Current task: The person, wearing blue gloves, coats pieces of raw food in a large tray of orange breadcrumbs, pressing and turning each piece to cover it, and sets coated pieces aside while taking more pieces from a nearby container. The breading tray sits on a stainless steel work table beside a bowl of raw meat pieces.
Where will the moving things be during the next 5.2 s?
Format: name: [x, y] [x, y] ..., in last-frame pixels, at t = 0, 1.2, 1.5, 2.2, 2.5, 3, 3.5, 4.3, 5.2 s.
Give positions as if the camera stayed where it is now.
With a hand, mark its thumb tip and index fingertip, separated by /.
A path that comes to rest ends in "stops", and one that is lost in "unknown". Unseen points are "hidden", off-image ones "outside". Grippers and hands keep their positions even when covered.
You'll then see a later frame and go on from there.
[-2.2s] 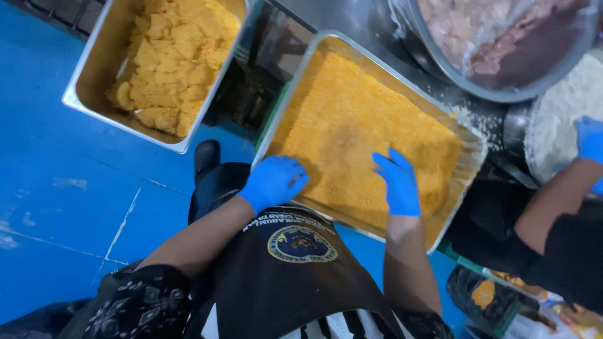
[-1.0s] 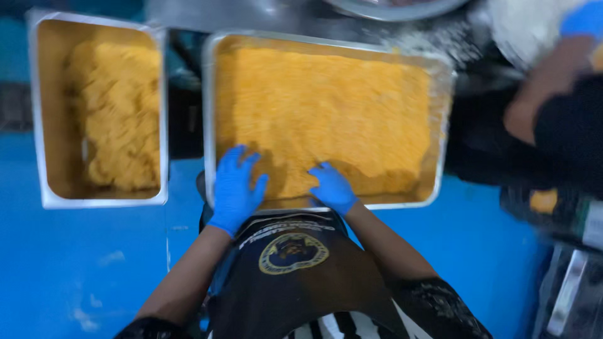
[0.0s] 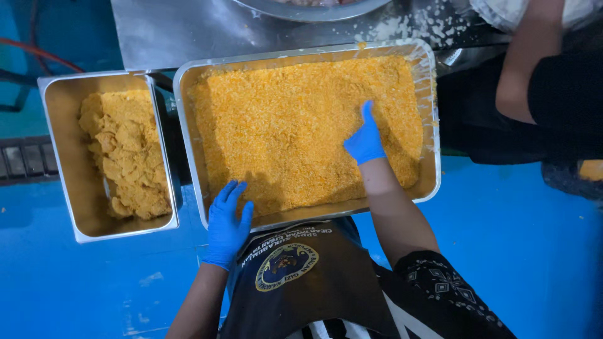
breaded meat piece: [352, 118] [311, 130] [309, 134] [302, 145] [295, 138] [294, 135] [293, 132] [276, 126] hidden
right hand: [371, 102]/[348, 99] [325, 129]/[325, 120] [273, 141]/[293, 100] [307, 157]/[303, 141] [326, 160]/[332, 135] [289, 155]/[299, 120] [290, 153]/[291, 119] [266, 128]/[272, 105] [378, 110]/[382, 130]

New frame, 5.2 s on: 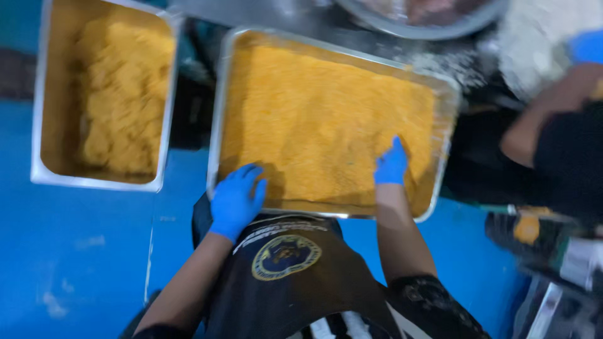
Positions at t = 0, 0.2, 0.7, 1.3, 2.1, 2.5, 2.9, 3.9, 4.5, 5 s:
breaded meat piece: hidden hidden [364, 134] [319, 127] [321, 128] [322, 128] [317, 135] hidden [319, 123] [329, 121]
right hand: [397, 130]/[396, 149] [392, 108]/[376, 113] [373, 131]/[380, 112] [314, 162]/[318, 149] [289, 147]/[315, 105] [322, 130]/[322, 117] [323, 127]/[325, 114] [280, 149]/[303, 109] [309, 138]/[310, 121] [315, 163]/[320, 142]

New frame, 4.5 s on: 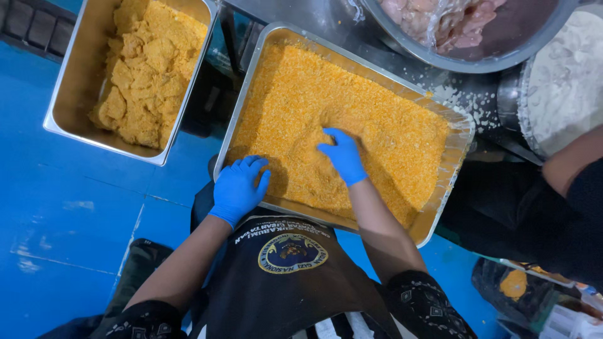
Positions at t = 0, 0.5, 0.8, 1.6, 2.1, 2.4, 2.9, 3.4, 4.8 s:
breaded meat piece: [332, 132] [342, 132] [338, 137] [324, 137] [354, 126] [252, 96] hidden hidden hidden
right hand: [319, 144]/[323, 128] [320, 169]/[330, 150] [337, 148]/[345, 130] [310, 147]/[318, 133] [341, 128]/[346, 118] [240, 105]/[237, 89] [302, 155]/[316, 127] [326, 167]/[321, 149] [297, 144]/[295, 118]

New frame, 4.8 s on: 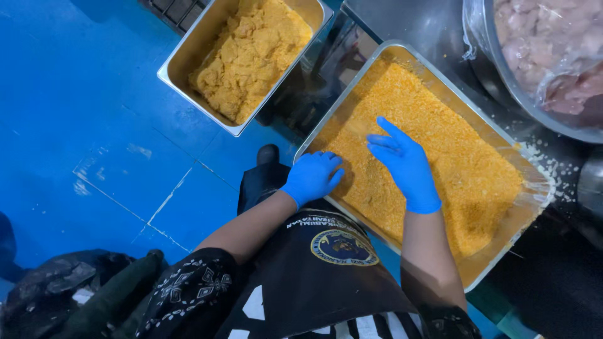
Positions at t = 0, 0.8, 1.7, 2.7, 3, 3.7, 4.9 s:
breaded meat piece: hidden [432, 161] [404, 157] hidden hidden [393, 163] [384, 152]
right hand: [378, 152]/[382, 128] [419, 191]/[424, 182] [413, 175]/[424, 163] [350, 164]/[384, 139] [348, 177]/[380, 138] [395, 191]/[415, 178] [360, 169]/[391, 137]

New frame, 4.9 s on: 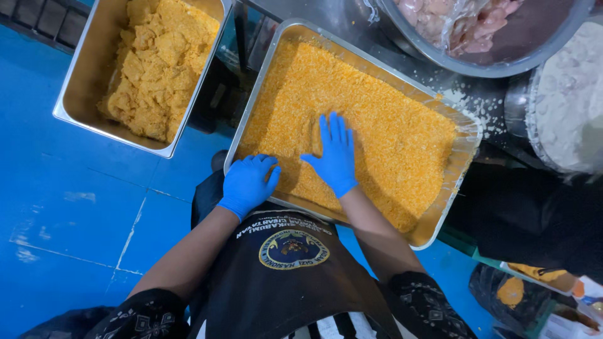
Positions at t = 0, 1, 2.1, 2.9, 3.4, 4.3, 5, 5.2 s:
breaded meat piece: [322, 135] [296, 116] hidden hidden hidden hidden hidden hidden
breaded meat piece: hidden hidden hidden [439, 128] [318, 142] stops
right hand: [302, 158]/[323, 119] [306, 115]/[307, 104] [355, 162]/[360, 150] [427, 134]/[437, 133] [334, 188]/[346, 166] [295, 161]/[306, 123] [324, 179]/[336, 166] [336, 167]/[330, 166]

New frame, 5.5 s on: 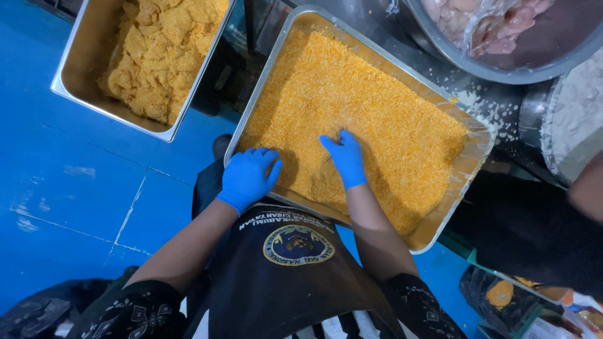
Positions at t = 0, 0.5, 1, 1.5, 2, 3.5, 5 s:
breaded meat piece: [334, 139] [346, 143] [228, 94] [44, 52] hidden hidden hidden
left hand: [280, 164]/[277, 156] [280, 170]/[279, 160] [160, 121]/[168, 111] [45, 160]/[60, 161] [59, 215]/[75, 214] [233, 119]/[244, 104] [324, 164]/[325, 158]
right hand: [321, 135]/[331, 127] [358, 150]/[359, 141] [305, 120]/[309, 102] [105, 76]/[119, 63] outside [375, 179]/[380, 165] [334, 165]/[340, 158]

